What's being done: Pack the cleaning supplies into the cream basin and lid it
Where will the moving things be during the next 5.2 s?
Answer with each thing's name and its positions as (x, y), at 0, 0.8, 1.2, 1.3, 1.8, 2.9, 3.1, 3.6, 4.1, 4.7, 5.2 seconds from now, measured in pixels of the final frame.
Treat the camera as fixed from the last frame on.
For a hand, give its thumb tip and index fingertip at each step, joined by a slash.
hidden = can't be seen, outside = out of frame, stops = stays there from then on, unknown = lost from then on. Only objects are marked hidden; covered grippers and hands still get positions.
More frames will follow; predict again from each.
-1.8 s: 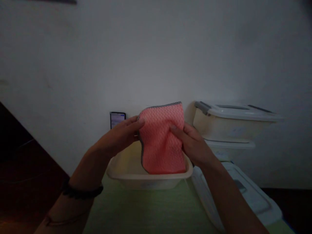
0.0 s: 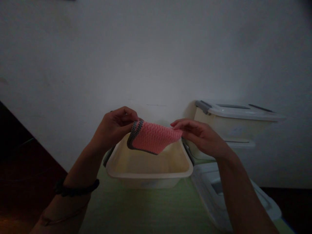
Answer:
pink cleaning cloth with checkered trim: (153, 136) (148, 147) (164, 148) (165, 145) (165, 146) (165, 135) (162, 136) (159, 135) stops
left hand: (141, 125)/(137, 122) (147, 133)/(146, 129) (144, 148)/(142, 143) (143, 146)/(139, 143) (138, 138)/(141, 133) (135, 129)/(133, 128) (133, 126)/(129, 126) (131, 124)/(125, 124) (130, 122)/(126, 121) stops
right hand: (180, 134)/(174, 131) (161, 140)/(162, 139) (182, 124)/(185, 120) (184, 124)/(188, 121) (191, 131)/(194, 131) (193, 128)/(199, 126) (191, 128)/(198, 125) (190, 127)/(188, 125) (189, 130)/(188, 128) (184, 138)/(181, 136) (187, 132)/(190, 135)

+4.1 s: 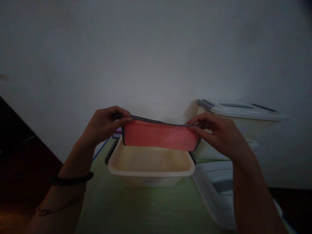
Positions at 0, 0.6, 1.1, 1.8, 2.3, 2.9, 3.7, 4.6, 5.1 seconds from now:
pink cleaning cloth with checkered trim: (160, 135) (158, 136) (159, 134) (159, 134) (158, 131) (148, 133) (149, 151) (154, 153) (159, 149)
left hand: (132, 120)/(128, 119) (132, 119)/(128, 117) (131, 121)/(127, 119) (129, 118)/(125, 116) (129, 116)/(131, 114) (125, 108)/(121, 102) (159, 135)/(158, 132) (155, 138)/(157, 136) (148, 142)/(144, 136)
right hand: (191, 129)/(190, 126) (186, 137)/(183, 135) (190, 130)/(192, 133) (189, 127)/(195, 129) (188, 128)/(187, 125) (181, 140)/(182, 138) (160, 140)/(160, 136) (162, 141)/(164, 138) (169, 132)/(168, 131)

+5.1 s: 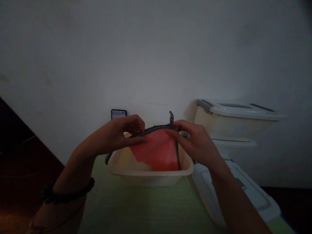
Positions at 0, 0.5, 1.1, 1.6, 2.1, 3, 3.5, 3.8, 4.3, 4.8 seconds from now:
pink cleaning cloth with checkered trim: (157, 149) (150, 145) (149, 147) (149, 150) (151, 152) (150, 153) (153, 151) (161, 146) (172, 135) (168, 133)
left hand: (146, 142)/(142, 136) (141, 126)/(139, 124) (147, 126)/(149, 122) (158, 133)/(158, 130) (158, 136)/(158, 134) (155, 137)/(157, 135) (158, 138)/(159, 137) (158, 141)/(160, 140) (149, 137)/(148, 137) (135, 125)/(138, 130)
right hand: (167, 131)/(166, 131) (171, 132)/(174, 134) (167, 135)/(166, 132) (165, 138)/(163, 133) (163, 138)/(162, 132) (164, 138)/(162, 137) (165, 136)/(165, 135) (177, 124)/(177, 123) (205, 107)/(207, 108) (199, 108)/(200, 109)

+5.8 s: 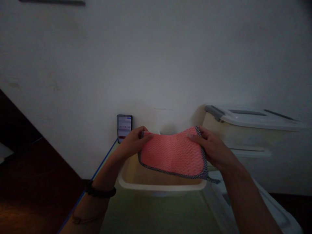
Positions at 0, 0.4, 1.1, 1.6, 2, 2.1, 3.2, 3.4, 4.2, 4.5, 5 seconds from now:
pink cleaning cloth with checkered trim: (173, 153) (168, 155) (171, 145) (166, 144) (169, 143) (167, 147) (170, 147) (168, 148) (172, 154) (161, 149) (161, 152)
left hand: (154, 135)/(148, 139) (146, 125)/(141, 132) (140, 130)/(134, 136) (147, 129)/(142, 135) (140, 130)/(136, 134) (139, 130)/(135, 135) (166, 139)/(163, 143) (157, 137)/(155, 140) (167, 147)/(166, 150) (161, 140)/(159, 144) (160, 140)/(159, 143)
right hand: (187, 133)/(188, 134) (191, 129)/(190, 131) (200, 125)/(197, 126) (190, 130)/(190, 131) (198, 127)/(199, 129) (198, 127)/(199, 129) (174, 143)/(175, 144) (179, 138)/(181, 140) (178, 150)/(176, 144) (180, 157)/(179, 154) (180, 145)/(180, 150)

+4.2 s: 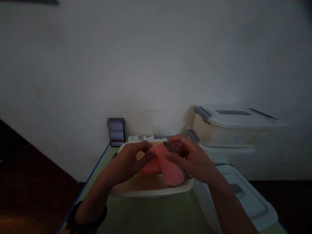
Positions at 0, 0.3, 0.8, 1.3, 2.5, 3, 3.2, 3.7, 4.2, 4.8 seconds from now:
pink cleaning cloth with checkered trim: (160, 160) (149, 155) (150, 159) (149, 150) (161, 155) (154, 154) (159, 157) (157, 163) (149, 149) (145, 164)
left hand: (155, 154)/(155, 156) (149, 147)/(148, 150) (148, 147)/(148, 149) (141, 133)/(141, 134) (143, 141)/(143, 139) (139, 140)/(140, 140) (143, 143)/(141, 140) (159, 156)/(157, 152) (114, 136)/(116, 135) (136, 146)/(138, 130)
right hand: (164, 157)/(164, 150) (168, 164)/(167, 160) (168, 151)/(168, 155) (171, 148)/(164, 138) (175, 145)/(172, 139) (171, 151)/(173, 147) (173, 150)/(172, 149) (165, 152)/(162, 154) (192, 153)/(191, 153) (172, 168)/(162, 158)

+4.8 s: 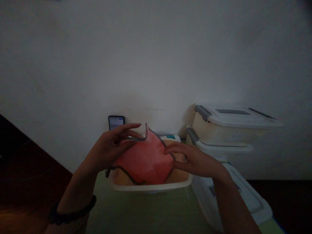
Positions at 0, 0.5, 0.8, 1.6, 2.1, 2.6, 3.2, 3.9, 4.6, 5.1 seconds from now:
pink cleaning cloth with checkered trim: (145, 159) (142, 160) (151, 150) (157, 145) (149, 150) (156, 152) (153, 150) (149, 149) (149, 151) (153, 153)
left hand: (137, 142)/(140, 126) (138, 144)/(144, 139) (129, 131)/(125, 140) (125, 122)/(127, 122) (119, 118)/(125, 122) (140, 141)/(141, 122) (136, 142)/(134, 123) (128, 129)/(129, 138) (141, 145)/(124, 143) (132, 142)/(126, 144)
right hand: (172, 165)/(162, 155) (160, 154)/(158, 153) (175, 133)/(172, 137) (185, 125)/(179, 128) (179, 138)/(176, 129) (179, 136)/(180, 122) (184, 129)/(185, 117) (173, 140)/(173, 153) (175, 135)/(171, 141) (171, 139)/(174, 149)

